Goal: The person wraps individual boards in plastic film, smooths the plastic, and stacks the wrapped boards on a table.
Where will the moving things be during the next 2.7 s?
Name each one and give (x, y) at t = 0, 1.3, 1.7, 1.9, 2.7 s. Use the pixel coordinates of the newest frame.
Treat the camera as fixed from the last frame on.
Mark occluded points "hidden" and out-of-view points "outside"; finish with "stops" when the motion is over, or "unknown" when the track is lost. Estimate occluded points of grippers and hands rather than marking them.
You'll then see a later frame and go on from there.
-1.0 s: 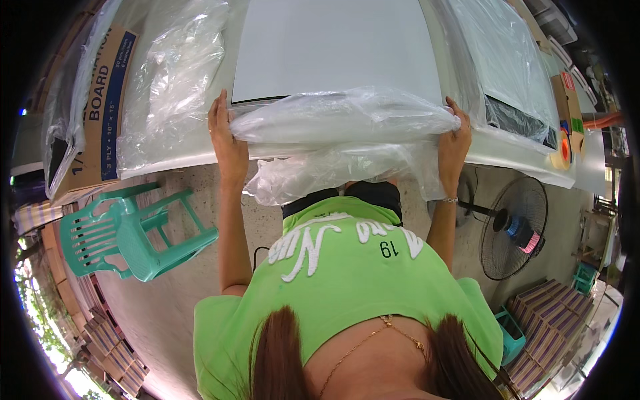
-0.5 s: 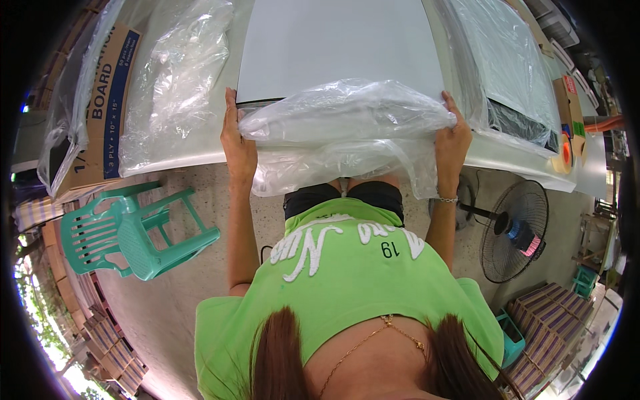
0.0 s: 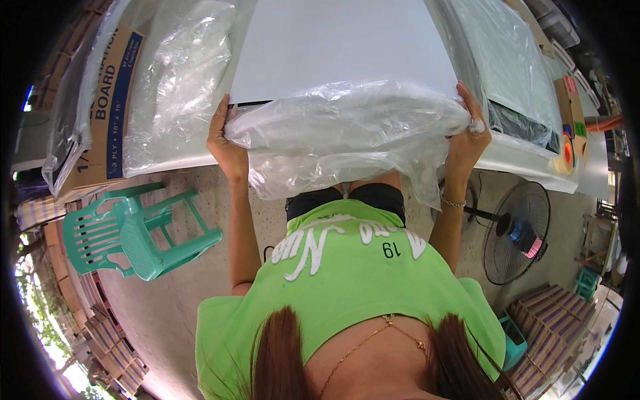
white and black board: (342, 52) outside hidden hidden hidden
clear plastic bag: (347, 125) (511, 72) hidden hidden hidden

